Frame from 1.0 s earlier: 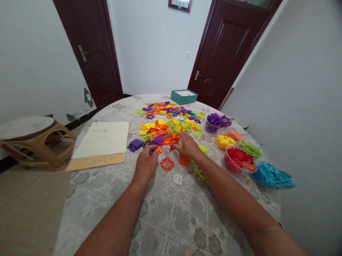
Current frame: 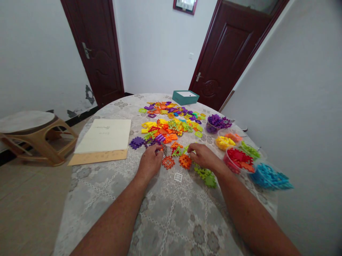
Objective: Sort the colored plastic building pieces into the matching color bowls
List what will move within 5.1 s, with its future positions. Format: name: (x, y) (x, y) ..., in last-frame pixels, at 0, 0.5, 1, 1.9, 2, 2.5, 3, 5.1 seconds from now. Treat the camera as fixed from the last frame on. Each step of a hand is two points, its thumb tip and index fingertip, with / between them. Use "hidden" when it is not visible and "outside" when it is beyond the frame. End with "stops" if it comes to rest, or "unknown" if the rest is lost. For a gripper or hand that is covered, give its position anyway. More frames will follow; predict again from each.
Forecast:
bunch of orange tube pieces: hidden (176, 141) (178, 142) (175, 144) (175, 144) (174, 145) (179, 149) (235, 136)
orange ridged tube piece: hidden (161, 147) (161, 147) (151, 143) (151, 144) (154, 145) (164, 148) hidden
purple window frame piece: hidden (171, 150) (172, 154) (169, 157) stops
left hand: (161, 151)/(163, 149) (169, 161)/(174, 159) (170, 158)/(172, 162) (152, 144)/(151, 142) (151, 144)/(151, 141) (155, 148)/(156, 144) (164, 148)/(163, 146) (165, 150)/(164, 149)
right hand: (193, 154)/(188, 154) (177, 139)/(171, 136) (179, 145)/(180, 141) (167, 138)/(166, 138) (167, 139)/(165, 137) (178, 147)/(176, 147) (183, 151)/(179, 149) (245, 125)/(246, 122)

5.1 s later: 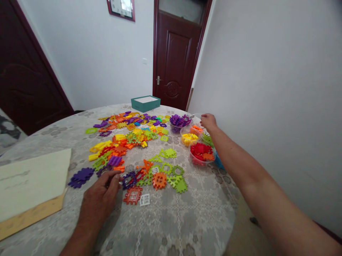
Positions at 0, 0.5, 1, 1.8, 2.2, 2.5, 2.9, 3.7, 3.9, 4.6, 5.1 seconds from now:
orange perforated square piece: (159, 181) (159, 181) (161, 181) (142, 184) (128, 175) (121, 176) (118, 177) (120, 178) (124, 177) (132, 181) (134, 181)
orange flat toothed pieces: (147, 166) (147, 166) (147, 166) (147, 166) (147, 167) (147, 167) (147, 171) (155, 162) (154, 164) (146, 172) (137, 177)
left hand: (119, 176)/(121, 174) (125, 181)/(126, 175) (130, 185)/(131, 174) (145, 191)/(146, 180) (134, 182)/(133, 181) (125, 182)/(126, 175) (117, 186)/(117, 171) (118, 185)/(118, 170) (120, 190)/(123, 170) (137, 189)/(137, 173) (136, 185)/(136, 174)
right hand: (200, 119)/(201, 117) (167, 166)/(163, 163) (162, 191)/(159, 176) (147, 189)/(147, 182) (153, 172)/(148, 168) (155, 175)/(148, 168) (158, 168)/(152, 164) (153, 167)/(153, 156) (150, 168)/(153, 157) (141, 179)/(144, 169) (146, 174)/(143, 168)

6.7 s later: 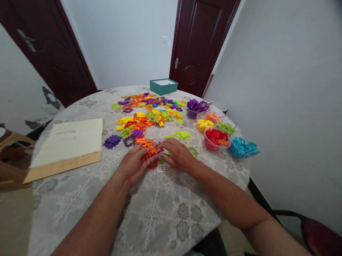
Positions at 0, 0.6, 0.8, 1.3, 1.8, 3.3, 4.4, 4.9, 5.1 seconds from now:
orange perforated square piece: (149, 149) (142, 147) (142, 147) (142, 147) (143, 147) (153, 147) (222, 106) (216, 114) (216, 114)
orange flat toothed pieces: (148, 146) (142, 144) (142, 144) (142, 144) (143, 144) (153, 145) (221, 106) (216, 112) hidden
orange square piece: hidden (174, 162) (175, 159) (174, 160) (173, 148) (153, 143) (222, 106) (216, 112) hidden
left hand: (151, 150)/(151, 144) (142, 149)/(142, 142) (142, 149)/(143, 143) (142, 150)/(143, 143) (142, 153)/(144, 142) (157, 153)/(158, 141) (141, 141)/(139, 140) (139, 141)/(137, 140) (135, 140)/(134, 138)
right hand: (162, 157)/(160, 152) (175, 163)/(175, 162) (178, 164)/(175, 158) (179, 165)/(175, 157) (178, 149)/(177, 150) (156, 154)/(155, 144) (221, 110)/(222, 105) (224, 109)/(223, 105) (219, 106)/(215, 104)

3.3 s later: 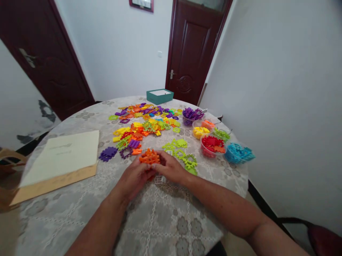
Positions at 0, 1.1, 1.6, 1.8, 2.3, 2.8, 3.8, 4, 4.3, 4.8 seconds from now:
orange perforated square piece: (150, 158) (216, 114) (211, 121) stops
orange flat toothed pieces: (150, 156) (216, 114) (211, 119) hidden hidden hidden hidden hidden hidden hidden
orange square piece: (150, 154) (216, 113) (211, 119) hidden hidden hidden hidden hidden hidden hidden
white window insert: hidden (144, 160) (144, 160) (144, 160) (144, 160) (146, 162) (153, 153) (154, 152) (156, 150) (151, 156)
left hand: (154, 165)/(154, 152) (137, 153)/(135, 151) (135, 152)/(134, 151) (132, 152)/(130, 150) (124, 152)/(124, 149) (144, 166)/(147, 158) (140, 159)/(141, 153) stops
right hand: (153, 165)/(152, 154) (215, 118)/(216, 113) (218, 116)/(217, 112) (213, 114)/(209, 112) (161, 159)/(153, 152) (155, 162)/(150, 157) (160, 150)/(157, 150) (160, 151)/(157, 149) (160, 150)/(158, 147) (155, 153)/(155, 155)

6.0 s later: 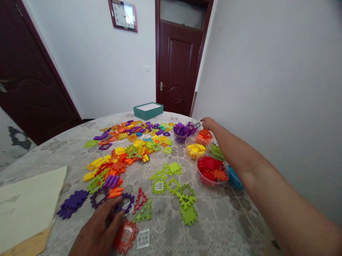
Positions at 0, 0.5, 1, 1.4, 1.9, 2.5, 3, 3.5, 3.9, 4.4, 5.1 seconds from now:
lime green open toothed piece: (186, 200) (186, 200) (186, 200) (183, 201) (128, 206) (125, 206) (125, 206) (129, 215) (128, 207) (127, 207) (122, 209)
lime green solid square piece: (174, 169) (174, 169) (174, 169) (174, 169) (174, 169) (174, 169) (169, 170) (132, 209) (128, 205) (127, 205) (121, 207)
lime green frame piece: hidden hidden hidden hidden hidden hidden hidden (173, 180) (175, 174) (175, 170) (174, 169)
left hand: (122, 212)/(123, 201) (126, 216)/(127, 200) (124, 213)/(126, 195) (122, 205)/(121, 194) (128, 206)/(129, 205) (126, 209)/(127, 205) (126, 211)/(128, 202) (135, 220)/(138, 209) (129, 214)/(129, 201) (128, 215)/(128, 204) (124, 216)/(123, 206)
right hand: (200, 125)/(200, 124) (195, 138)/(188, 136) (192, 209)/(185, 193) (183, 211)/(182, 201) (148, 193)/(146, 183) (175, 173)/(176, 163) (171, 170)/(170, 168) (138, 207)/(136, 201) (179, 170)/(175, 163) (178, 170)/(180, 164) (176, 170)/(177, 160)

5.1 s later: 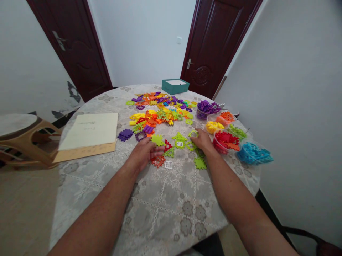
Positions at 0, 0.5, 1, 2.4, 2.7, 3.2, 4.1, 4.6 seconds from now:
lime green open toothed piece: (157, 142) (161, 143) (157, 141) (165, 148) (163, 145) (161, 146) (163, 147) (169, 150)
lime green solid square piece: (157, 140) (162, 142) (157, 140) (165, 148) (163, 145) (161, 145) (164, 146) (170, 149)
lime green frame piece: (193, 133) (165, 142) (157, 140) (166, 146) (165, 143) (162, 144) (167, 145) (175, 148)
lime green solid square piece: (200, 163) (200, 163) (199, 162) (164, 148) (162, 144) (161, 145) (162, 146) (167, 149)
lime green ring piece: (201, 151) (201, 151) (201, 151) (201, 151) (200, 148) (198, 144) (167, 143) (174, 147)
left hand: (159, 146)/(158, 141) (167, 148)/(166, 144) (160, 145)/(157, 140) (167, 145)/(167, 147) (166, 148)/(164, 145) (163, 145)/(162, 144) (169, 153)/(170, 145) (174, 157)/(169, 139)
right hand: (193, 136)/(195, 129) (167, 144)/(165, 140) (201, 161)/(202, 155) (168, 149)/(171, 149) (187, 142)/(187, 140) (201, 146)/(199, 144) (171, 154)/(166, 146) (169, 156)/(170, 147)

